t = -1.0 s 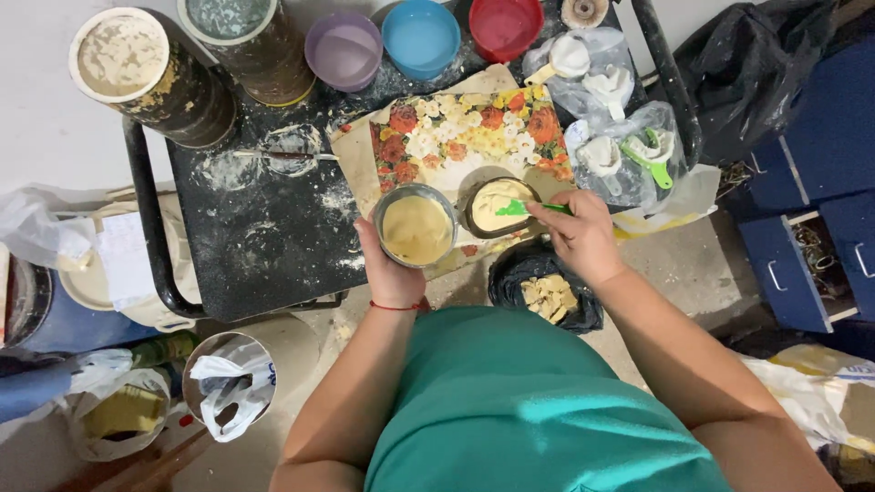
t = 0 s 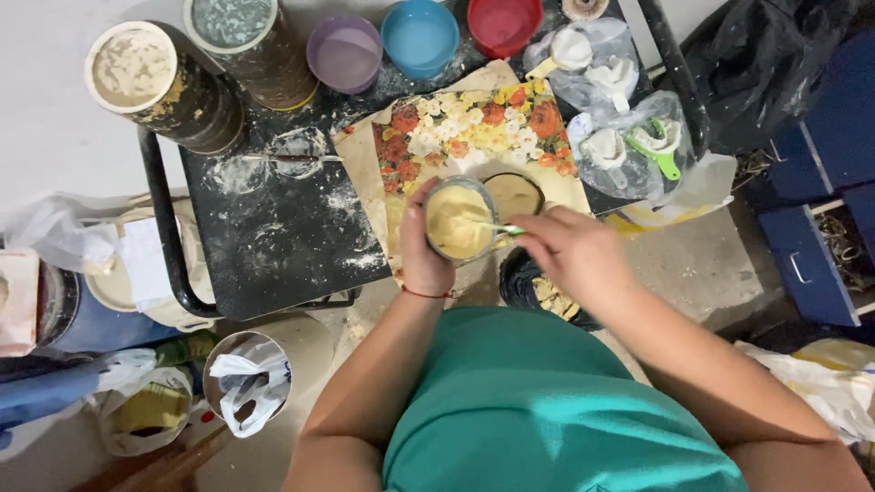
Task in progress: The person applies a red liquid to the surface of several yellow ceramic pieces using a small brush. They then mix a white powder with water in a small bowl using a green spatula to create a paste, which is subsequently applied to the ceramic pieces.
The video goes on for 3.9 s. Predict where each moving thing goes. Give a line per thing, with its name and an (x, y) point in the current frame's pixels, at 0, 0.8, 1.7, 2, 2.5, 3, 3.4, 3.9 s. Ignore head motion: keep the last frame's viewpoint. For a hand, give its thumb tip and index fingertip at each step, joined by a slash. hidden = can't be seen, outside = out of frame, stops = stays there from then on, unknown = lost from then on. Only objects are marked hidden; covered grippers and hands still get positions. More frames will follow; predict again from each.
gray mixing bowl: (459, 219) (417, 218) (419, 237) (425, 240) (427, 241) (419, 247) (410, 250) (355, 275)
green spatula: (500, 228) (527, 208) (533, 202) (540, 204) (536, 205) (531, 205) (455, 244) (412, 262)
left hand: (409, 204)/(433, 182) (357, 221)/(384, 196) (359, 237)/(388, 209) (364, 238)/(393, 210) (365, 240)/(399, 212) (357, 248)/(389, 219) (353, 240)/(385, 221) (310, 271)/(325, 247)
right hand: (519, 236)/(508, 222) (540, 224)/(535, 207) (553, 213)/(540, 203) (560, 215)/(550, 204) (556, 215)/(547, 206) (544, 214)/(534, 203) (492, 252)/(467, 241) (428, 256)/(428, 258)

